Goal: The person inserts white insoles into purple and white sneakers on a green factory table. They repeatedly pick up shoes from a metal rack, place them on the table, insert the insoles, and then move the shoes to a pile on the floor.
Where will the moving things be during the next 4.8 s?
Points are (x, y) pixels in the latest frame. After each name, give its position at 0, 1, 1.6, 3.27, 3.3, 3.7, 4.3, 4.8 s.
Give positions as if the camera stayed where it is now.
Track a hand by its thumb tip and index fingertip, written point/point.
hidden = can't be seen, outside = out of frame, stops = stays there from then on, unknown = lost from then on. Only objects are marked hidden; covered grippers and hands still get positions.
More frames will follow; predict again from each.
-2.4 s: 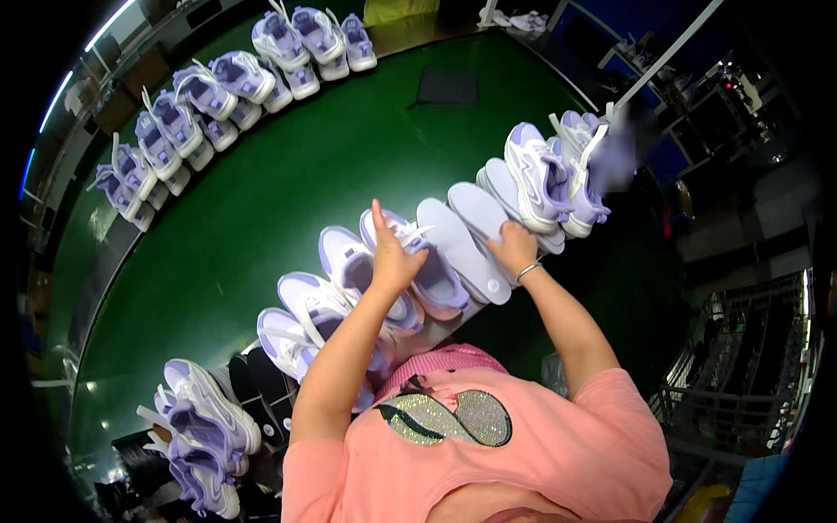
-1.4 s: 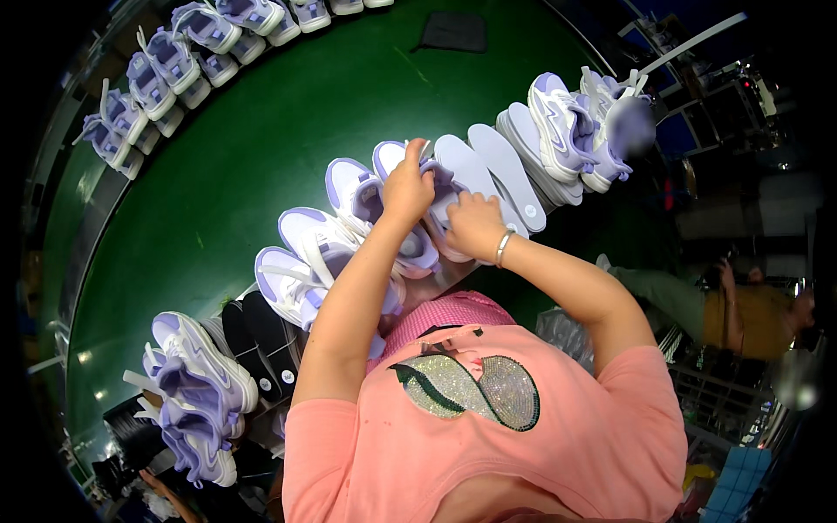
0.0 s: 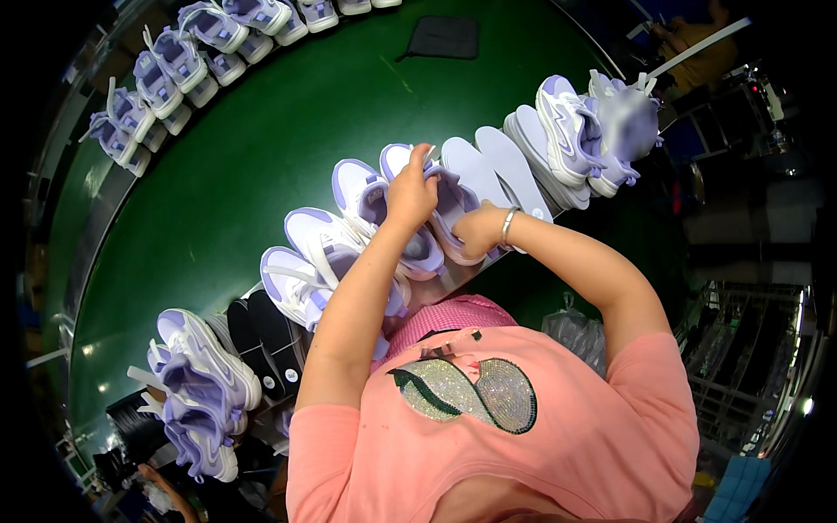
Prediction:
purple and white sneaker: (439, 205) (440, 186) (528, 143) (228, 287) (230, 338) (402, 482) (438, 489) (438, 492)
purple and white sneaker: (371, 205) (390, 216) (484, 148) (279, 328) (290, 360) (431, 473) (462, 492) (460, 498)
purple and white sneaker: (298, 289) (305, 296) (309, 272) (375, 318) stops
purple and white sneaker: (331, 248) (350, 263) (367, 247) (386, 206) stops
left hand: (432, 177)/(424, 147) (396, 334)/(359, 296) (394, 302)/(378, 296) (432, 379)/(420, 379) (436, 383)/(424, 383) (487, 409)/(484, 410) (559, 383)/(560, 378) (552, 395)/(552, 390)
right hand: (468, 249)/(472, 246) (438, 225)/(448, 220) (515, 172)/(528, 170) (452, 315)/(400, 274) (451, 346)/(403, 308) (454, 462)/(436, 460) (459, 475)/(452, 476) (461, 472)/(453, 477)

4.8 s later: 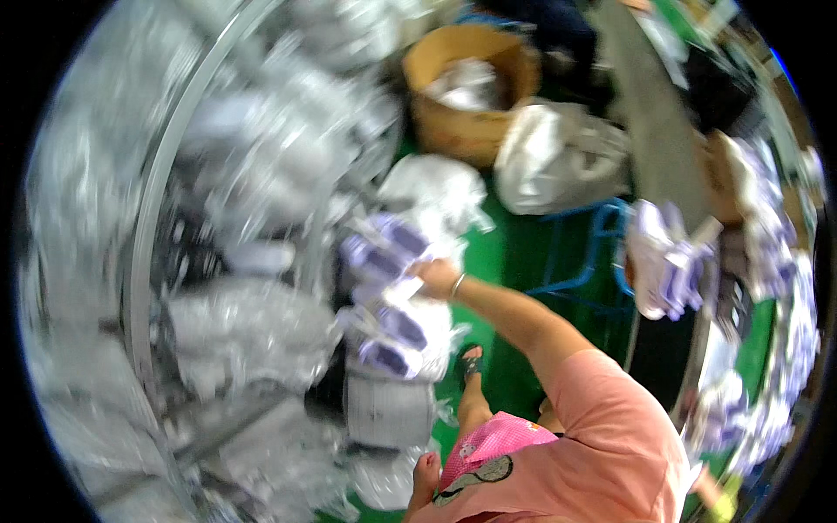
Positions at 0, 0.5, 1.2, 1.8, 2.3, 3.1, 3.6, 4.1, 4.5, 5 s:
purple and white sneaker: (727, 394) (727, 394) (723, 404) (747, 408) (739, 398) (724, 395) (720, 393) (710, 392) (724, 382) (728, 376)
white insole: (694, 476) (694, 476) (685, 465) (716, 445) (723, 406) (713, 397) (716, 394) (719, 390) (721, 387) hidden
left hand: (438, 457)/(436, 456) (523, 357)/(520, 352) (706, 392)/(706, 375) (738, 407)/(733, 399) (731, 390)/(722, 384) (718, 394)/(725, 388) (717, 393)/(724, 386) (713, 394)/(720, 387) (733, 372)/(736, 370) (728, 428)/(750, 397)
right hand: (416, 296)/(408, 275) (697, 412)/(699, 403) (676, 462)/(677, 471) (710, 460)/(710, 463) (713, 415)/(715, 415) (704, 400)/(699, 400) (702, 403)/(703, 390) (678, 408)/(672, 411) (722, 434)/(722, 428) (659, 486)/(655, 495)

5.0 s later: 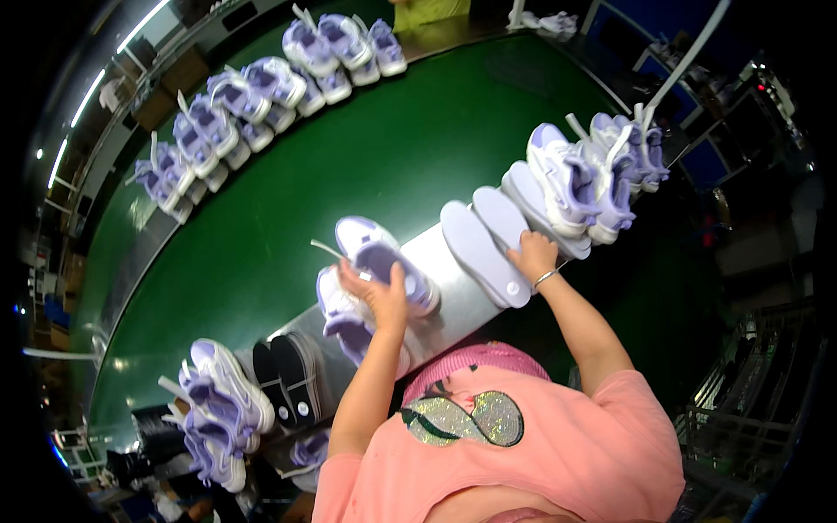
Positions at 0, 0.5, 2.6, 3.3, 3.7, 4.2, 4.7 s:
purple and white sneaker: (348, 318) (348, 318) (348, 318) (348, 318) (348, 318) (351, 321) (316, 408)
purple and white sneaker: (386, 264) (410, 273) (418, 290) (417, 291) (413, 292) (397, 297) (378, 340)
white insole: (504, 222) (480, 303) (430, 295) (433, 302) (423, 301) hidden hidden
left hand: (396, 266)/(338, 264) (400, 265)/(392, 260) unknown
right hand: (513, 253)/(526, 243) (481, 299)/(485, 308) (428, 306)/(431, 303) (465, 333)/(461, 323) (459, 337)/(457, 329) (421, 372)/(422, 356) (468, 499)/(445, 520)

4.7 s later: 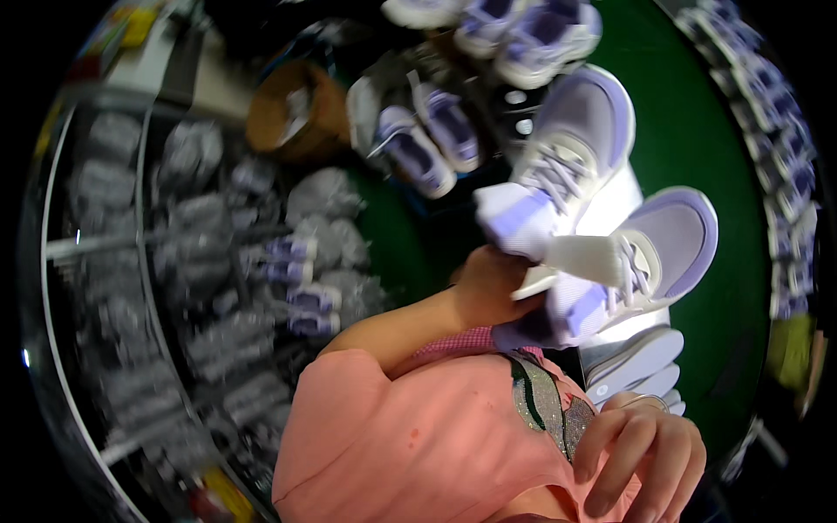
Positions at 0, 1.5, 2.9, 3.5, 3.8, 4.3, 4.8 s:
purple and white sneaker: (560, 163) (347, 353) hidden hidden hidden hidden hidden
purple and white sneaker: (628, 268) (362, 366) hidden hidden hidden hidden hidden
left hand: (534, 293)/(530, 272) (373, 358)/(373, 362) (516, 357)/(513, 356) (558, 401)/(560, 397) (551, 450)/(554, 446) (501, 512)/(502, 509) (397, 515)/(401, 513)
right hand: outside (349, 302)/(352, 307) (451, 452)/(448, 450) (423, 423)/(422, 418) (415, 451)/(414, 447) (410, 464)/(412, 459) (402, 444)/(406, 445)

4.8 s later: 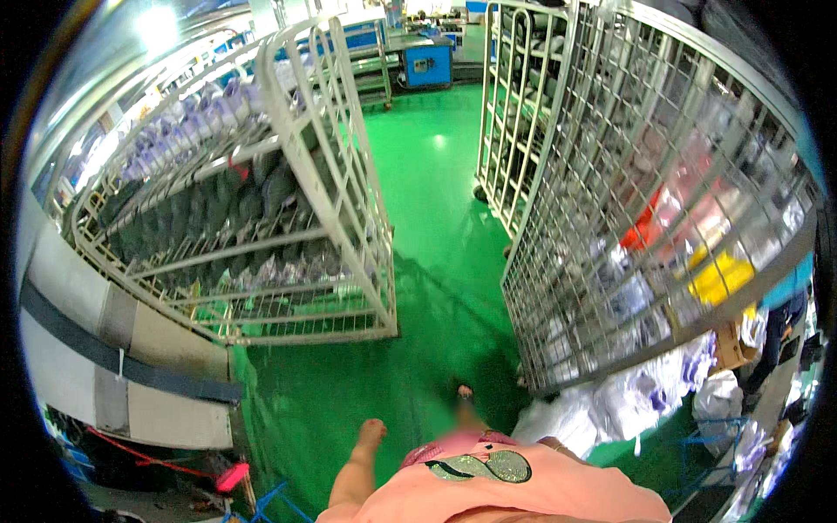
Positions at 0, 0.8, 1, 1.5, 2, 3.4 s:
pair of purple and white sneakers: hidden hidden hidden (279, 193) (279, 193) (301, 160)
pair of purple and white sneakers: hidden hidden hidden hidden (228, 146) (238, 128)
left hand: (376, 427)/(380, 434) (400, 248)/(402, 252) (397, 209)/(398, 214) (380, 152)/(378, 158) (341, 126)/(338, 132) (288, 103)/(283, 109)
right hand: (527, 445)/(523, 449) (457, 228)/(457, 234) (460, 197)/(459, 201) (403, 128)/(402, 132) (344, 130)/(344, 134) (250, 122)/(242, 132)

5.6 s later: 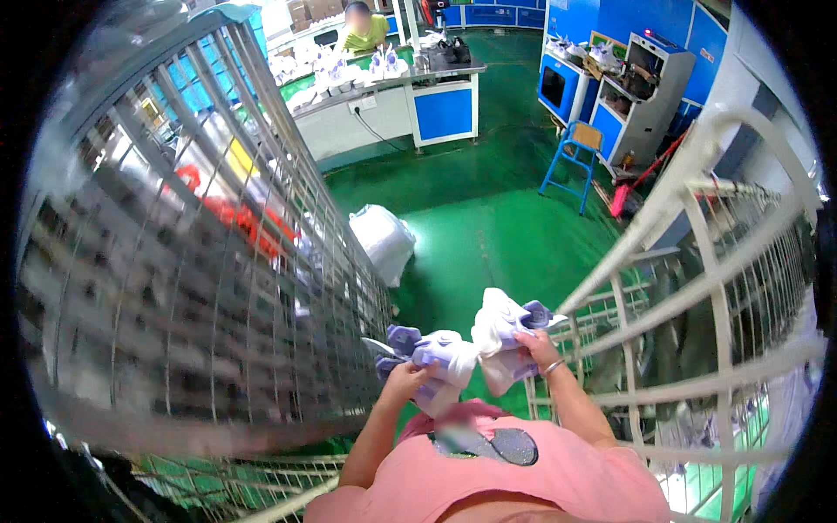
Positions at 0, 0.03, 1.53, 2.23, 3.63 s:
pair of purple and white sneakers: (432, 366) (431, 354) (307, 139) (230, 118) (247, 110)
pair of purple and white sneakers: (510, 339) (508, 328) (320, 93) (263, 101) (272, 102)
left hand: (433, 364)/(429, 372) (430, 351)/(426, 359) (313, 127)/(310, 136) (245, 117)/(239, 114) (270, 100)/(271, 100)
right hand: (516, 332)/(514, 340) (515, 323)/(512, 329) (328, 84)/(329, 89) (262, 105)/(267, 105) (295, 102)/(301, 98)

